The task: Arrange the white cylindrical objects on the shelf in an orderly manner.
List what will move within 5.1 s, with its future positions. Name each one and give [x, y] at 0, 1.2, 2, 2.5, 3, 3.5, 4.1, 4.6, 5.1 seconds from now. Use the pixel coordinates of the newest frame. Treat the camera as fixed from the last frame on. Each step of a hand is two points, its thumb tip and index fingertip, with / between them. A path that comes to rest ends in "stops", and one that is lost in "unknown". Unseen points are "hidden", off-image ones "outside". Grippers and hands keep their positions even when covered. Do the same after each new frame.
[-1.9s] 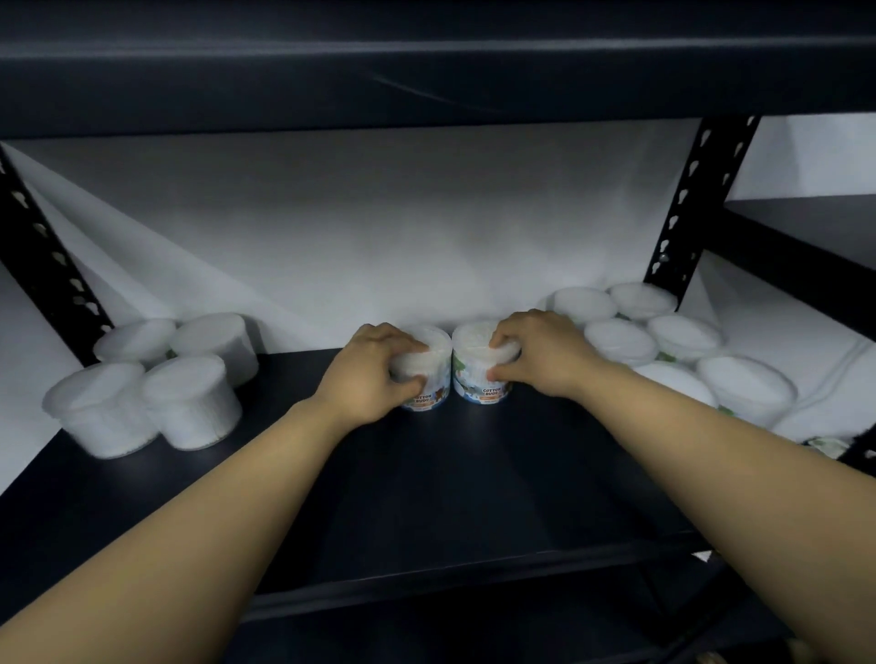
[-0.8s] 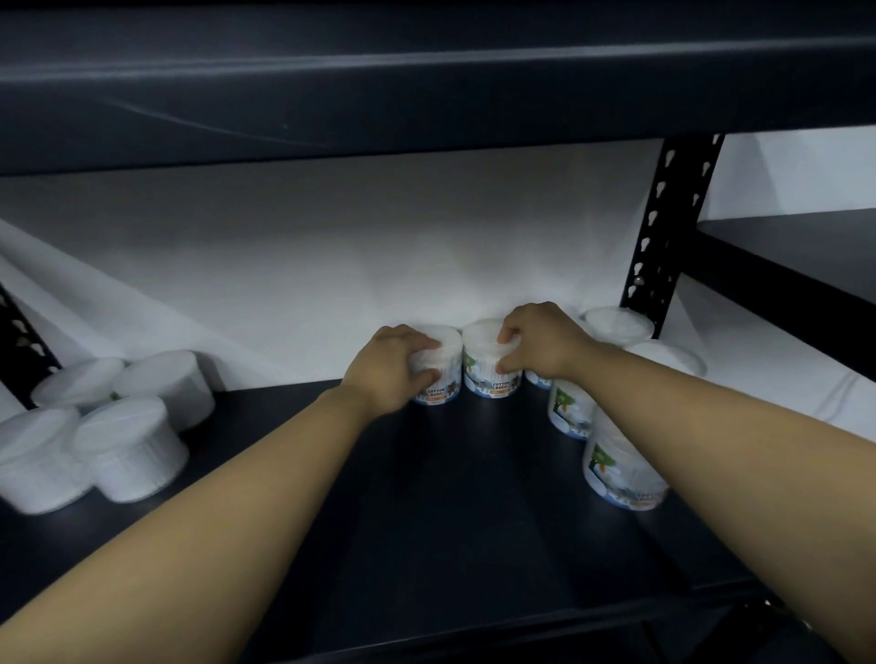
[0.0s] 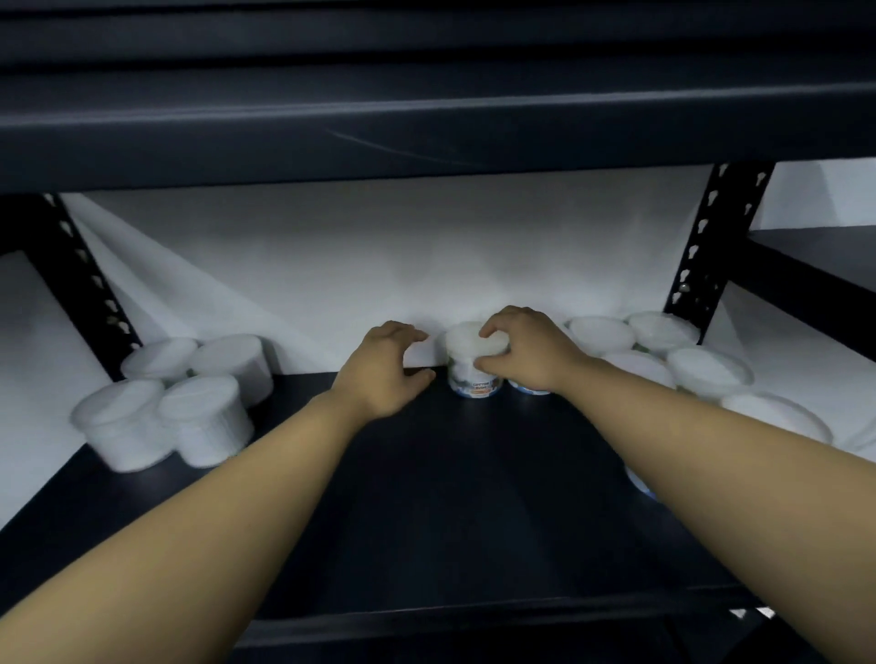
white cotton swab tub: [123, 424] [154, 440] [251, 494] [278, 489] [289, 493] [303, 489] [315, 492] [331, 484] [372, 468]
white cotton swab tub: [205, 420] [234, 435] [351, 489] [370, 489] [390, 489] [408, 482] [407, 487] [413, 483] [452, 470]
left hand: [432, 371]/[425, 332] [167, 481]/[156, 423] [261, 556]/[254, 498] [281, 520]/[280, 473] [319, 536]/[284, 491] [302, 524]/[309, 477] [327, 529]/[312, 488] [319, 513]/[321, 474] [360, 495]/[361, 459]
right hand: [478, 364]/[481, 338] [233, 463]/[226, 416] [371, 533]/[343, 481] [392, 519]/[376, 481] [397, 532]/[391, 469] [407, 526]/[417, 473] [416, 524]/[415, 475] [436, 518]/[422, 473] [472, 500]/[472, 456]

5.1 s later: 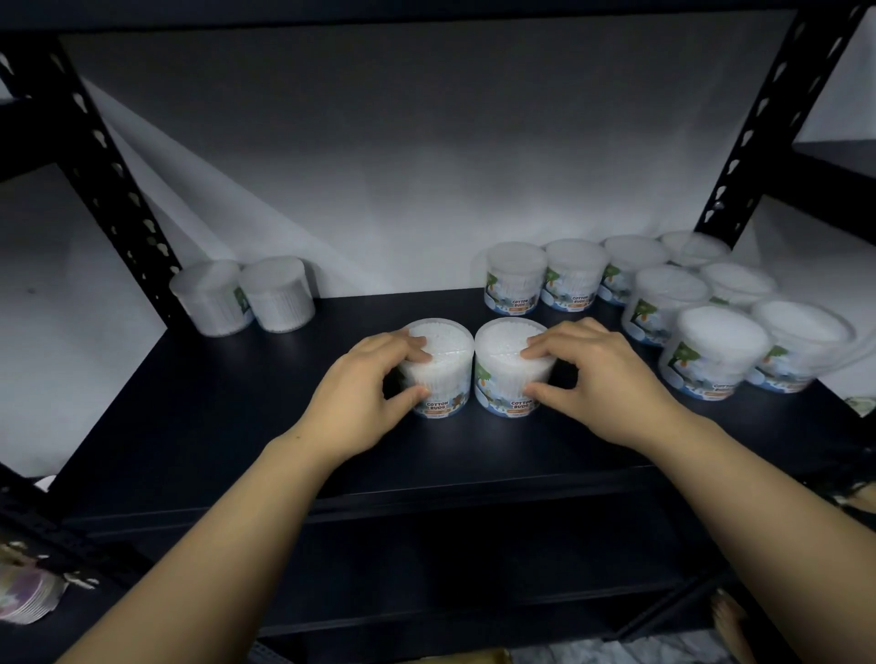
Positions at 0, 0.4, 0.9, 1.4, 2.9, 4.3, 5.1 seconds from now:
white cotton swab tub: [438, 367] [496, 342] [531, 320] [531, 316] stops
white cotton swab tub: [511, 367] [563, 341] [592, 318] [590, 312] [598, 307] stops
white cotton swab tub: [213, 297] [213, 297] [213, 297] [213, 297] [213, 297] [253, 351] [319, 390]
white cotton swab tub: [278, 293] [278, 293] [278, 293] [278, 293] [278, 293] [326, 348] [385, 390]
left hand: [424, 392]/[424, 360] [486, 364]/[486, 333] [522, 337]/[525, 308] [521, 331]/[523, 303] [242, 338]/[225, 299] [241, 382]/[236, 344] [331, 421]/[312, 368]
right hand: [529, 393]/[526, 356] [585, 359]/[584, 329] [606, 324]/[610, 300] [604, 319]/[610, 296] [312, 323]/[316, 290] [322, 369]/[320, 331] [359, 419]/[378, 371]

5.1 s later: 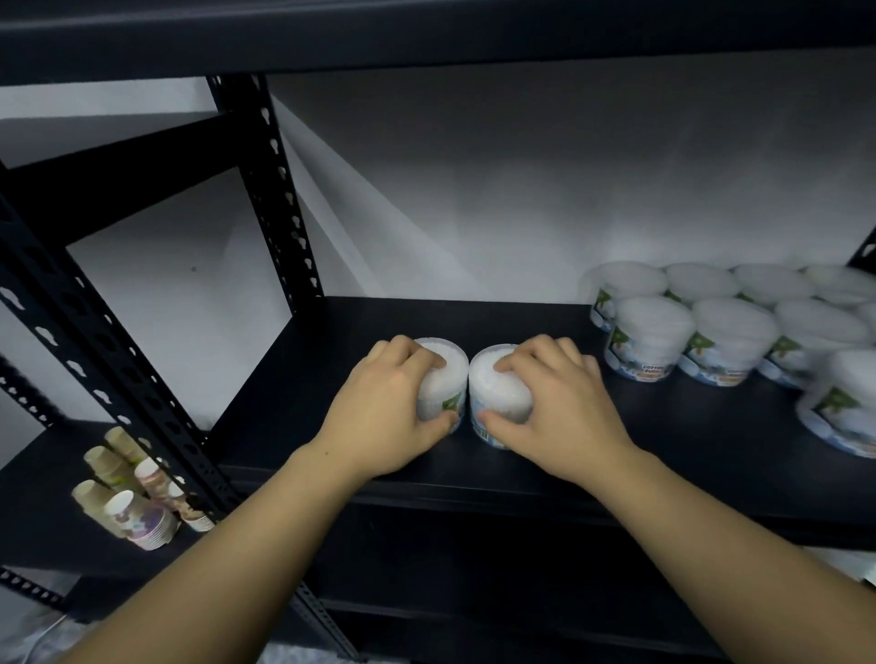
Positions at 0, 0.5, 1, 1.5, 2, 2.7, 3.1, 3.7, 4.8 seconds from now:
white cotton swab tub: [438, 385] [448, 397] [462, 395] [488, 401] [508, 404] [693, 402] [737, 390] [754, 390] [824, 384]
white cotton swab tub: [500, 393] [538, 401] [535, 400] [564, 405] [582, 411] [740, 415] [767, 402] stops
left hand: [456, 415]/[440, 362] [447, 419]/[451, 379] [482, 416]/[471, 369] [476, 426]/[501, 380] [493, 429]/[520, 385] [654, 427]/[682, 383] [684, 417]/[707, 373] [686, 414]/[712, 368] [792, 409]/[791, 385]
right hand: [483, 417]/[501, 374] [542, 431]/[532, 388] [511, 414]/[527, 379] [561, 429]/[562, 393] [586, 439]/[584, 402] [758, 437]/[746, 388] [804, 422]/[764, 375] [799, 420]/[762, 366] outside

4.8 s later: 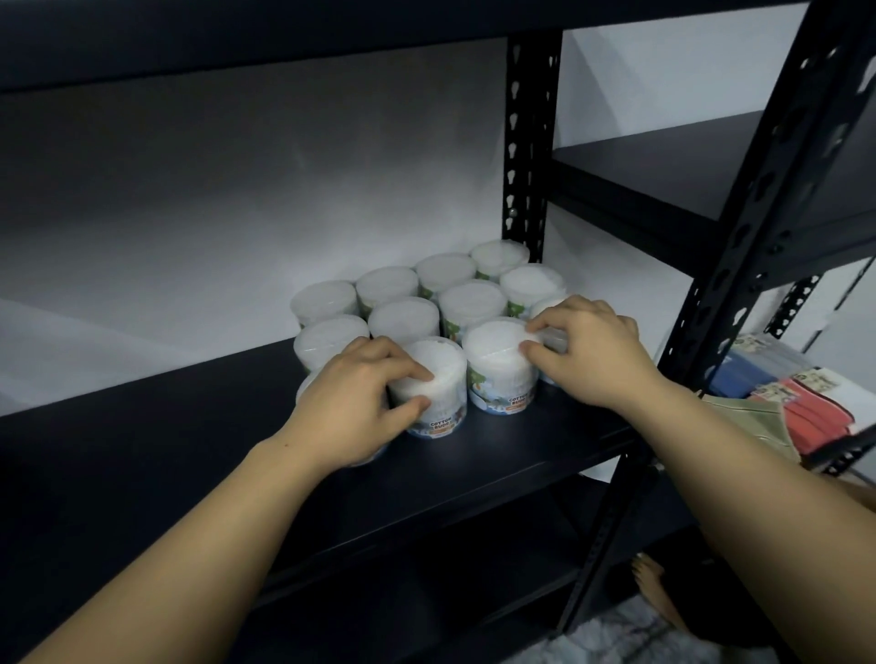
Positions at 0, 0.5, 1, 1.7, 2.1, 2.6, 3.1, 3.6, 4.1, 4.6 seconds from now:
left hand: [425, 402]/[428, 376] [479, 379]/[482, 342] [504, 371]/[506, 348] [326, 346]/[330, 340] [324, 352]/[330, 337] [322, 354]/[328, 340] [340, 331]/[323, 305] [337, 320]/[314, 303] [338, 335]/[322, 307] [349, 343]/[331, 306]
right hand: [522, 342]/[525, 325] [557, 326]/[567, 310] [554, 334]/[558, 322] [500, 292]/[525, 312] [501, 293]/[512, 314] [459, 299]/[454, 284] [451, 271]/[463, 248] [466, 267]/[473, 254] [385, 320]/[382, 289] [384, 334]/[384, 292]

